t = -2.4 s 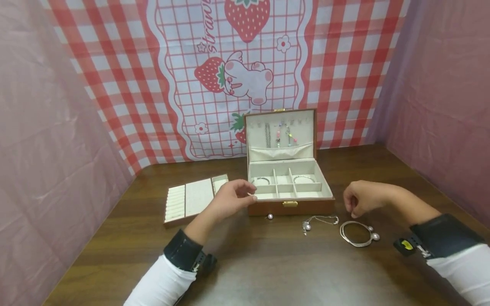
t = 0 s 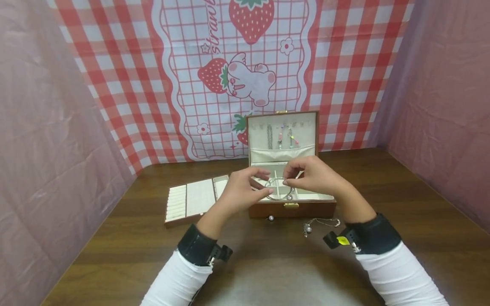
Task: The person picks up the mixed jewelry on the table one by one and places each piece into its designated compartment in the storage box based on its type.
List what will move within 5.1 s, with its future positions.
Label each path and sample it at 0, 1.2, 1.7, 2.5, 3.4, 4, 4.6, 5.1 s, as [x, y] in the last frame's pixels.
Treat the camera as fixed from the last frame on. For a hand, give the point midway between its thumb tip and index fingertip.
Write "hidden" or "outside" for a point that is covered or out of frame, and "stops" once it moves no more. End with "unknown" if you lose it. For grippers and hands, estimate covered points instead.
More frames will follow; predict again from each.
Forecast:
silver bangle with bead charms: [279, 189] [273, 187] [272, 185] [271, 178] [266, 187] [264, 195] stops
left hand: [275, 182] [268, 179] [266, 177] [268, 167] [272, 174] [269, 186] [267, 184] [266, 182]
right hand: [289, 182] [314, 164] [327, 170] [326, 176] stops

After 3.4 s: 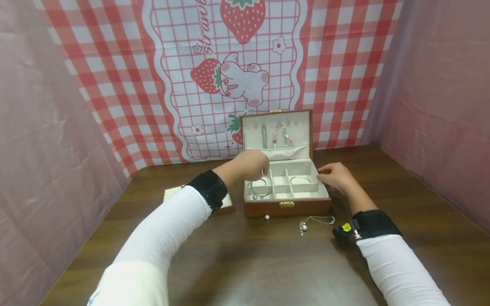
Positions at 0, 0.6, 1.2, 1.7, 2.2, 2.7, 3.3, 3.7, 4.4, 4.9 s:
silver bangle with bead charms: [260, 186] [259, 194] stops
left hand: [267, 174] [264, 186] [262, 184] [261, 181] [268, 183] [255, 185] [248, 200] [248, 203] [250, 207] [250, 208]
right hand: [322, 174] [321, 174] [321, 174] [321, 174] [321, 174] [320, 175] [323, 178] [315, 203] [338, 218] [337, 219]

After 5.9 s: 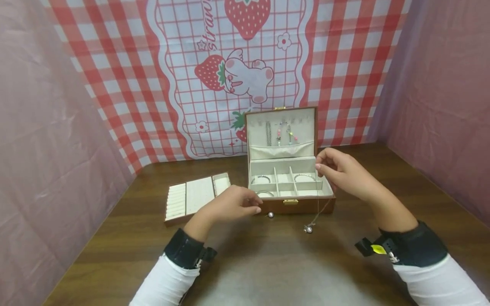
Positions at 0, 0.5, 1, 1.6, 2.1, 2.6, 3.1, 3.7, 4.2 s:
thin silver chain necklace: [320, 202] [295, 185] [280, 174] [288, 168] [280, 177] [279, 203] [266, 182] [248, 157] [251, 143]
left hand: [265, 207] [285, 194] [292, 196] [290, 202] [268, 178] [267, 166] [268, 147] [257, 125] [258, 111]
right hand: [319, 168] [293, 150] [276, 136] [286, 121] [296, 155] [298, 200] [291, 214] [317, 182] [329, 182]

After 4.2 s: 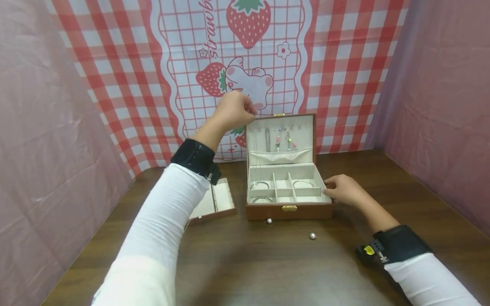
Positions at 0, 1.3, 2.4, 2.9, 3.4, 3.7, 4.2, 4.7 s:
thin silver chain necklace: [250, 149] [253, 147] [255, 147] [257, 147] [259, 137] stops
left hand: [258, 117] [260, 122] [260, 129] [261, 129] [263, 156] stops

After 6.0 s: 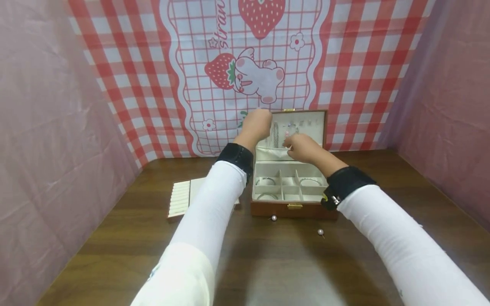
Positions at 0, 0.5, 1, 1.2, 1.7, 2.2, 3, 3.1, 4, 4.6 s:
left hand: [269, 128] [274, 115] [274, 119] [275, 121] [274, 125] [269, 135] [274, 142] [275, 144] [274, 170] [264, 197]
right hand: [290, 149] [290, 150] [288, 150] [286, 151] [285, 152] [288, 154] [291, 155] [289, 155] [298, 178] [307, 201]

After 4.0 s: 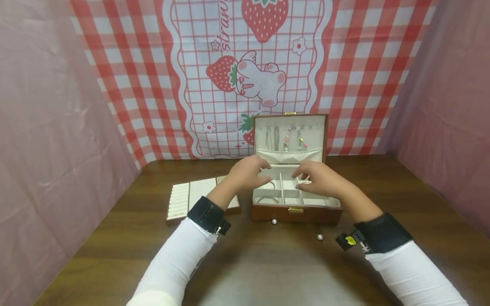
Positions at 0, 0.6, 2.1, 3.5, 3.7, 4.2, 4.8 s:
pearl earring: [274, 222] [274, 222] hidden [236, 200] [222, 191] [198, 186] [194, 192]
left hand: [275, 173] [265, 201] [286, 230] [245, 202] [231, 194] [207, 187] [201, 193]
right hand: [299, 182] [308, 205] [312, 225] [272, 216] [260, 216] [234, 212] [238, 210]

